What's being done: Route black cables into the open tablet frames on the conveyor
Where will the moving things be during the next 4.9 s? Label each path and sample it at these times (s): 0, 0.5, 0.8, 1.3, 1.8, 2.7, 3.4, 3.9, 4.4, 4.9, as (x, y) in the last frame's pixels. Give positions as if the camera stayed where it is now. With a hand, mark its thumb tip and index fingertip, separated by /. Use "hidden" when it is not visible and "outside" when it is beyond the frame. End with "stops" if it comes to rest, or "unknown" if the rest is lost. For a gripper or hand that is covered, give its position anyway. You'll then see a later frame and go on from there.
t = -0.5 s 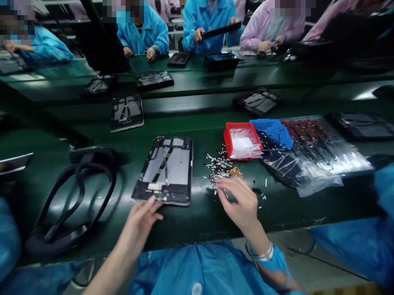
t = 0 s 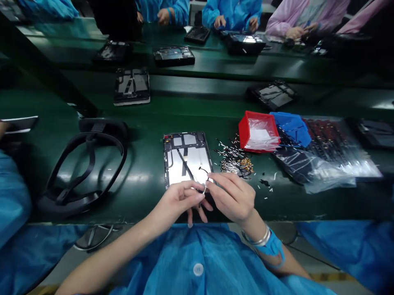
thin black cable: (205, 174) (204, 163) (211, 165) (196, 162) (187, 153) (173, 173) (173, 165) (174, 165) (175, 163) (174, 159)
left hand: (206, 194)/(207, 193) (205, 177)/(214, 174) (202, 169)/(205, 169) (196, 166)/(201, 150) (182, 161)/(188, 144) (155, 185)/(161, 175) (158, 182)/(165, 172) (158, 181)/(165, 171) (171, 180)/(174, 167) (170, 177)/(175, 166)
right hand: (212, 185)/(207, 186) (212, 172)/(209, 171) (232, 152)/(228, 152) (197, 165)/(194, 166) (242, 138)/(238, 130) (171, 165)/(172, 160) (171, 155)/(173, 155) (174, 154)/(174, 154) stops

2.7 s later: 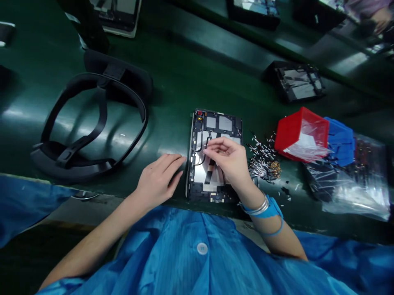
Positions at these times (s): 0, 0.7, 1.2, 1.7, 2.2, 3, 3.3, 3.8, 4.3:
thin black cable: (201, 160) (201, 149) (201, 149) (202, 147) (203, 142) (203, 139) (203, 139) (202, 147) (202, 147)
left hand: (181, 170)/(187, 160) (181, 166)/(192, 156) (182, 165)/(192, 155) (199, 168)/(203, 152) (199, 165)/(204, 152) (196, 162)/(203, 153) (198, 162)/(205, 150) (189, 164)/(192, 143) (201, 188)/(198, 164)
right hand: (203, 150)/(205, 145) (205, 138)/(206, 139) (205, 137)/(205, 137) (206, 137)/(205, 138) (207, 136)/(204, 138) (205, 129)/(204, 130) (207, 129)/(205, 130) (221, 146)/(219, 150) (251, 176)/(252, 170)

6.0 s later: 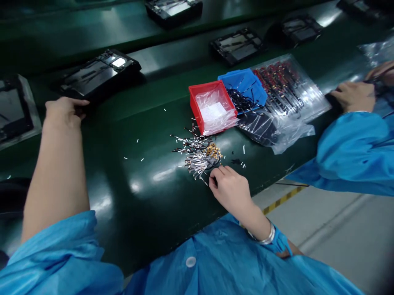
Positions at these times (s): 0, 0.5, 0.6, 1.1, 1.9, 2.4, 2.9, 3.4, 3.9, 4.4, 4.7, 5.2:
open tablet frame: hidden (108, 93) (100, 118) (153, 197) stops
thin black cable: hidden hidden hidden (222, 173) (200, 172) (183, 156) (170, 164) (175, 165) (118, 198) (120, 210) (120, 210) (123, 206)
right hand: (216, 176)/(214, 180) (233, 173)/(229, 176) (235, 171)/(233, 175) (228, 171)/(224, 175) (209, 166)/(201, 168) (219, 124)/(212, 124) (174, 164)/(170, 166) (214, 112)/(207, 112) (135, 187)/(131, 191) (117, 198)/(119, 192) (118, 194)/(120, 191) (126, 190)/(127, 190)

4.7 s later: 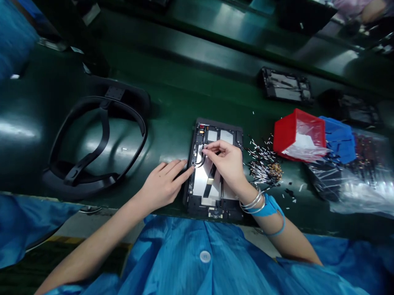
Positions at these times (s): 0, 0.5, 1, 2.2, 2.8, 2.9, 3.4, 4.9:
open tablet frame: (214, 170) (214, 170) (214, 170) (220, 168) (217, 65) (209, 58) (181, 13) (181, 13)
thin black cable: hidden hidden hidden hidden hidden hidden (282, 159) (256, 150)
left hand: (179, 176)/(192, 167) (181, 176)/(193, 168) (195, 179)/(202, 167) (191, 192)/(188, 170) (184, 82)/(188, 68) (179, 75)/(183, 60) (232, 106)/(231, 97) (255, 155)/(264, 132)
right hand: (204, 150)/(205, 149) (206, 151)/(206, 151) (204, 149)/(204, 149) (234, 181)/(235, 179) (275, 162)/(274, 163) (275, 160)/(272, 163) (291, 161)/(285, 161) (272, 150)/(263, 150)

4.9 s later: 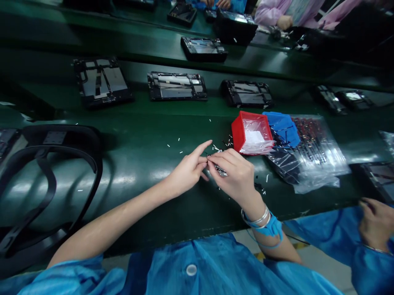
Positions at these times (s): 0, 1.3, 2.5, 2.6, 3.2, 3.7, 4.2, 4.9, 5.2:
open tablet frame: (177, 86) (173, 82) (188, 178) stops
thin black cable: (207, 160) (232, 154) (168, 186) (168, 186) (168, 186) (170, 185) (170, 182) (170, 177) (170, 176)
left hand: (208, 165)/(213, 141) (150, 79)/(149, 83) (151, 208)/(156, 197) (156, 208)/(162, 194) (159, 207)/(166, 193) (160, 205)/(166, 192) (172, 211)/(172, 189) (174, 213)/(177, 190) (173, 210)/(177, 190)
right hand: (217, 158)/(211, 159) (234, 157)/(235, 157) (169, 183)/(169, 179) (170, 182)/(169, 179) (168, 180)/(169, 181) (167, 177)/(171, 177) (168, 175)/(173, 174) (171, 173)/(172, 174) (171, 172)/(171, 171)

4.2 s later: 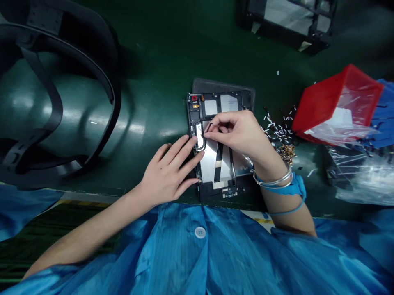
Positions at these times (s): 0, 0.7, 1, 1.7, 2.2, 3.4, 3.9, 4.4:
open tablet frame: (221, 144) (221, 144) (221, 144) (221, 144) (218, 143) hidden outside outside
open tablet frame: (291, 15) (291, 15) (291, 15) (291, 15) (291, 15) (291, 15) (297, 19) (306, 25)
thin black cable: (204, 144) (205, 138) (204, 137) (205, 144) (206, 133) hidden hidden hidden
left hand: (199, 177)/(203, 152) (202, 180)/(208, 155) (201, 177)/(208, 155) (199, 154)/(209, 132) (198, 187)/(189, 153) unknown
right hand: (202, 134)/(208, 135) (205, 133)/(206, 135) (205, 131)/(206, 131) (239, 130)/(238, 124) (242, 145)/(245, 144) (302, 157)/(288, 157) (322, 152)/(309, 150) (309, 146)/(296, 149)

